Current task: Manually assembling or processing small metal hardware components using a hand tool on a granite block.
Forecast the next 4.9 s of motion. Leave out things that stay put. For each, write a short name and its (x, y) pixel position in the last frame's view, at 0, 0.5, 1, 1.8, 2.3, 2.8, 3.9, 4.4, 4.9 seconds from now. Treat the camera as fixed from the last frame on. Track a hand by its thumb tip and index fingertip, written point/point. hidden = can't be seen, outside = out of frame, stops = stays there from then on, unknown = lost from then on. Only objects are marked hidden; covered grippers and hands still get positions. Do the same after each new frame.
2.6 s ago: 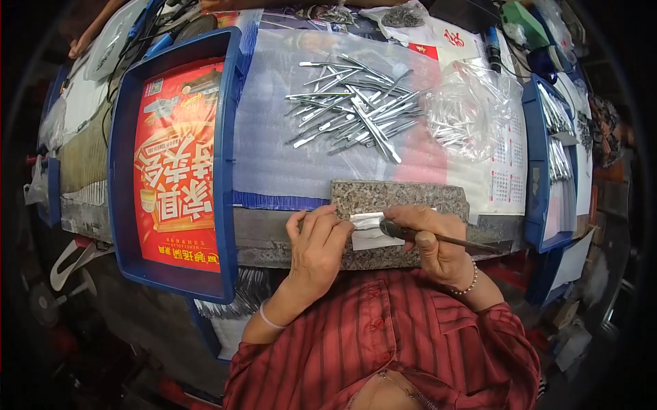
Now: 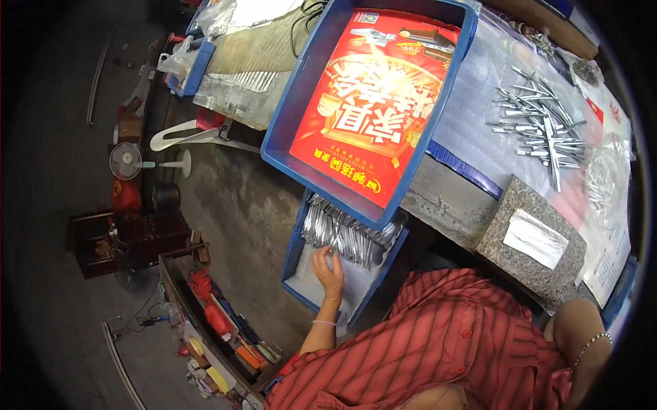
dark-handled screwdriver: hidden hidden hidden (614, 305) (593, 290) (581, 253) (592, 164) (600, 256) (569, 290)
slim metal tweezers: hidden hidden hidden hidden (515, 103) (559, 202) (540, 242) (557, 248) (556, 246)
left hand: (333, 255)/(328, 250) (334, 248)/(330, 244) (334, 241)/(328, 238) (499, 208)/(508, 194) (511, 122)/(513, 116) (540, 196)/(546, 185) (534, 221)/(537, 219) (551, 216)/(558, 217) (551, 215)/(557, 218)

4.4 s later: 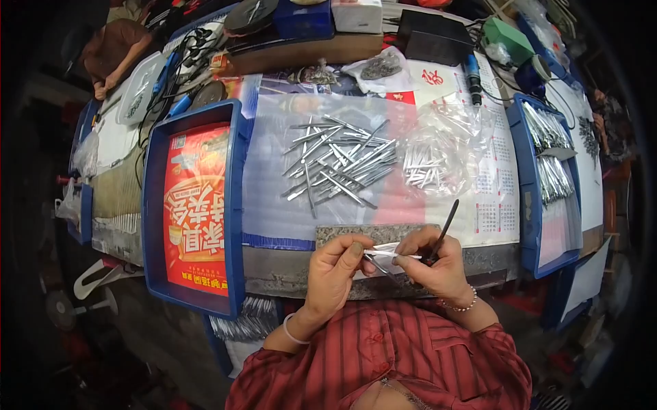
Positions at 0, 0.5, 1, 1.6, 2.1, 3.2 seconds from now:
dark-handled screwdriver: (440, 238) (415, 288) (389, 298) (385, 323) (426, 267) (360, 288)
slim metal tweezers: (379, 265) (372, 267) (364, 263) (369, 297) (369, 259) (337, 259)
small white plastic insert: (382, 253) (374, 264) hidden hidden hidden hidden
left hand: (354, 246)/(367, 239) (347, 250)/(362, 244) (347, 251)/(360, 248) (359, 301)/(363, 294) (349, 267)/(353, 257) (330, 273)/(332, 259)
right hand: (401, 260)/(406, 252) (390, 278)/(383, 265) (380, 287)/(370, 269) (389, 303)/(380, 298) (418, 270)/(408, 253) (336, 287)/(342, 273)

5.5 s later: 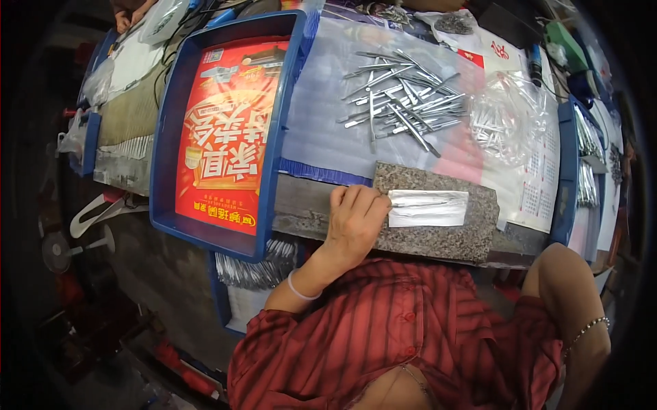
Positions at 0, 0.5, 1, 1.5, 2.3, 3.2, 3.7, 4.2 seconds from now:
dark-handled screwdriver: hidden hidden (589, 327) (509, 225) (513, 214) (510, 244) (522, 225) (475, 222)
slim metal tweezers: (413, 205) (362, 243) (430, 204) (423, 209) (424, 206) (427, 206) (420, 213) (404, 249)
left hand: (382, 214)/(388, 204) (331, 252)/(327, 250) (398, 209)/(402, 202) (391, 208)/(395, 202) (391, 208)/(397, 200) (394, 206)/(399, 200) (385, 212)/(389, 205) (364, 253)/(361, 252)

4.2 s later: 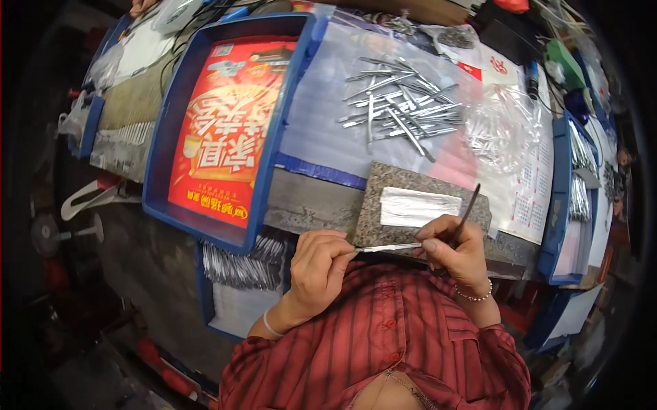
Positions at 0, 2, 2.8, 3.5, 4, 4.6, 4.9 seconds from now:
dark-handled screwdriver: (462, 221) (467, 206) (442, 233) (463, 219) (504, 241) (498, 235) (500, 230)
slim metal tweezers: (390, 247) (400, 234) (398, 211) (402, 211) (415, 213) (396, 221) (300, 273)
left hand: (349, 251)/(346, 249) (373, 243)/(372, 231) (386, 222)/(391, 207) (382, 223)/(388, 208) (379, 222)/(386, 210) (363, 229)/(368, 222) (276, 287)/(273, 286)
right hand: (424, 242)/(421, 238) (428, 227)/(433, 228) (424, 225)/(420, 213) (452, 211)/(433, 207) (512, 243)/(483, 216) (497, 223)/(471, 214) (508, 218)/(482, 212)

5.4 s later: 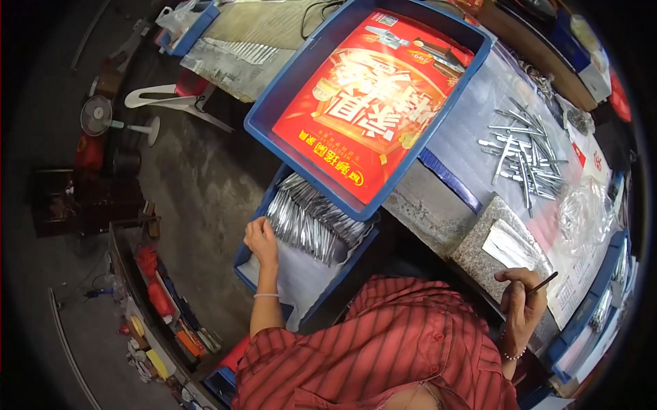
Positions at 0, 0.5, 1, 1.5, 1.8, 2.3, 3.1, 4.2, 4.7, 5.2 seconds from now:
dark-handled screwdriver: (530, 291) (523, 294) (528, 301) (558, 286) (571, 246) (586, 255) (537, 312) (560, 311) (537, 288) (528, 278)
slim metal tweezers: (526, 187) (526, 187) (522, 151) (566, 284) (561, 281) (554, 276) (565, 269) (539, 252) (530, 250) (522, 245)
small white plastic insert: hidden hidden hidden hidden hidden (581, 239) (530, 269) hidden hidden hidden
left hand: (266, 221)/(264, 219) (452, 231)/(461, 220) (492, 158)/(487, 154) (518, 284)/(530, 274) (507, 271)/(516, 266) (504, 258)/(511, 255) (527, 242)/(531, 245) (495, 248)/(504, 246) (488, 248)/(499, 245) (485, 244)/(496, 240)
right hand: (519, 281)/(507, 279) (507, 293)/(508, 284) (519, 300)/(522, 290) (538, 283)/(535, 283) (564, 251)/(568, 245) (578, 245)/(583, 246) (525, 289)/(536, 277) (551, 293)/(551, 277) (526, 275)/(530, 262) (515, 262)/(521, 259)

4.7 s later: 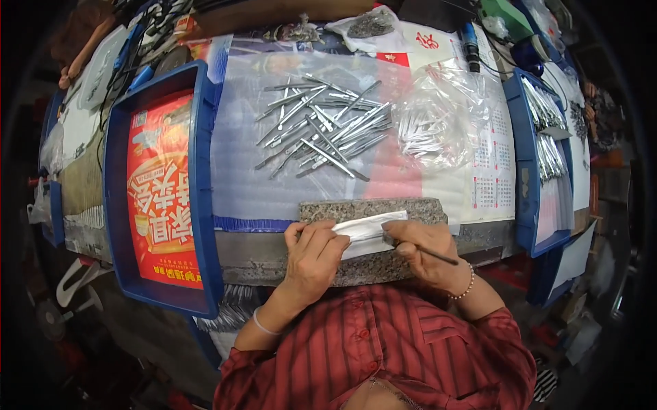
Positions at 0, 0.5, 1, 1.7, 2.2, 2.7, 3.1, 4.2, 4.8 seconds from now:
dark-handled screwdriver: (419, 247) (394, 252) (366, 251) (388, 245) (443, 235) (408, 233) (393, 250) (420, 259) (385, 260)
slim metal tweezers: (363, 238) (351, 241) (334, 241) (340, 242) (353, 239) (345, 267) (333, 279) (358, 238) (349, 237)
left hand: (341, 246)/(344, 239) (334, 246)/(337, 238) (322, 250)/(327, 238) (323, 248)/(326, 239) (321, 247)/(323, 241) (311, 279)/(308, 278) (305, 291)/(304, 284) (344, 246)/(345, 239) (342, 248)/(343, 234)
right hand: (392, 247)/(389, 231) (365, 251)/(370, 242) (337, 256)/(346, 247) (360, 248)/(357, 233) (433, 224)/(413, 221) (375, 260)/(372, 250) (361, 272)/(359, 265) (414, 257)/(395, 242) (351, 255)/(356, 239)

